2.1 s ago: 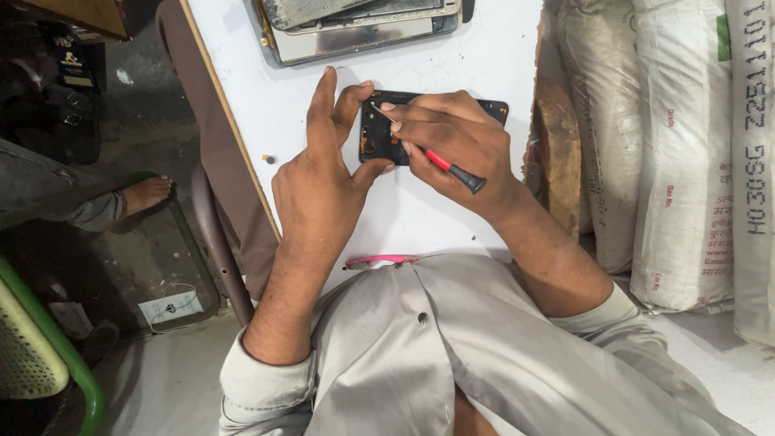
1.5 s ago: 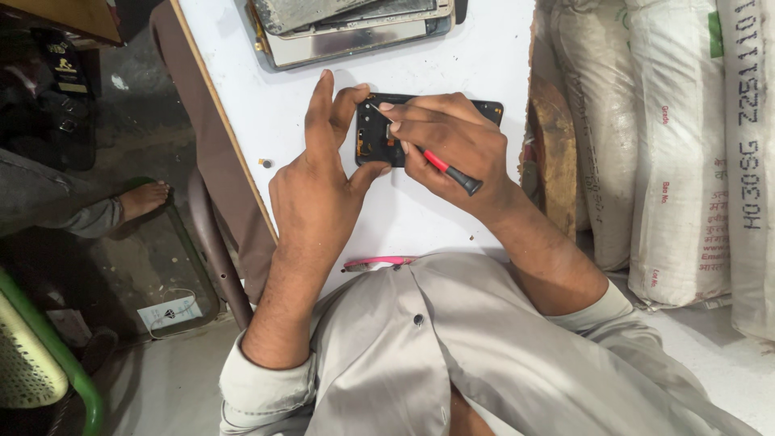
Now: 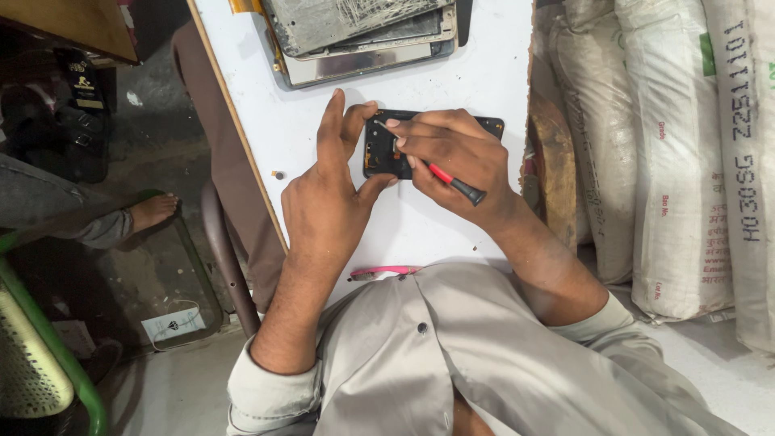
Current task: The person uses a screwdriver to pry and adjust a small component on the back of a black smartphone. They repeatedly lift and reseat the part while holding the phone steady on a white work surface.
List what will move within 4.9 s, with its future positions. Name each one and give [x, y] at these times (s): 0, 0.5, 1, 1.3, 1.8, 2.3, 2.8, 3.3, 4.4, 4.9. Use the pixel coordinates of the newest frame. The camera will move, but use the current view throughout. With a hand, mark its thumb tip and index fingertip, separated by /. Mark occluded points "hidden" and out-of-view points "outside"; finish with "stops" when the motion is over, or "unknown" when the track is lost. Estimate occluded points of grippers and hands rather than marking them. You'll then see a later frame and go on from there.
black smartphone: [429, 145] [428, 146] [428, 147] [430, 148] [429, 151] [430, 152] [429, 152] [429, 152] [429, 157] [427, 163]
left hand: [396, 179]/[328, 97] [395, 179]/[330, 93] [395, 181]/[331, 96] [394, 182]/[331, 98] [392, 183]/[333, 100] [393, 185]/[333, 102] [391, 186]/[333, 105] [393, 185]/[333, 103] [394, 189]/[334, 109] [390, 195]/[337, 118]
right hand: [411, 154]/[403, 142] [412, 156]/[403, 145] [416, 153]/[407, 143] [417, 158]/[410, 146] [416, 153]/[408, 143] [417, 161]/[408, 149] [413, 162]/[406, 150] [418, 158]/[409, 143] [417, 159]/[409, 145] [416, 171]/[409, 158]

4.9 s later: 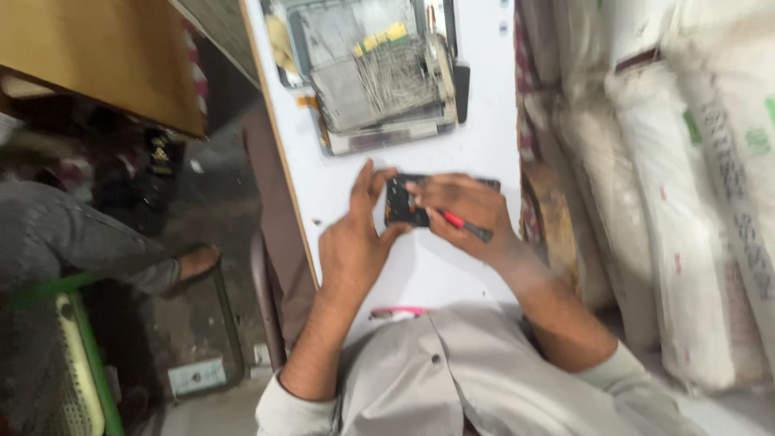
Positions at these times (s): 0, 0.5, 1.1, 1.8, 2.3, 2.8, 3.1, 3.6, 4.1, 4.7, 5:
red and black screwdriver: [453, 218] [449, 216] [447, 221] [445, 225] [444, 230] [440, 237] [438, 235] [439, 240] [440, 231] stops
right hand: [430, 210]/[423, 199] [425, 211]/[416, 199] [425, 220]/[413, 205] [426, 221]/[414, 209] [425, 222]/[416, 214] [419, 227]/[408, 217] stops

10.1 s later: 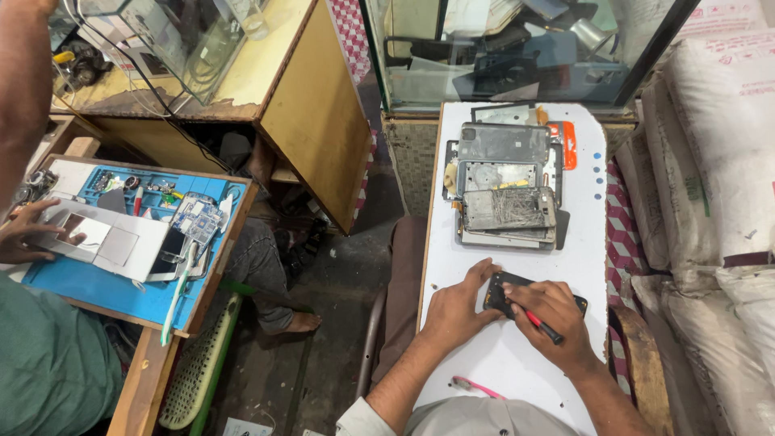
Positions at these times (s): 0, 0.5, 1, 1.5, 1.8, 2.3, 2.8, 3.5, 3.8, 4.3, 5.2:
red and black screwdriver: [534, 319] [540, 315] [566, 301] [566, 304] [569, 303] [549, 308] [546, 318] [533, 321] [533, 318] stops
right hand: [514, 309]/[510, 291] [514, 312]/[513, 284] [546, 302]/[553, 265] [545, 300]/[546, 271] [553, 294]/[541, 276] [535, 296]/[521, 291] [520, 300]/[516, 298] [509, 312]/[510, 300] [509, 310]/[511, 298] stops

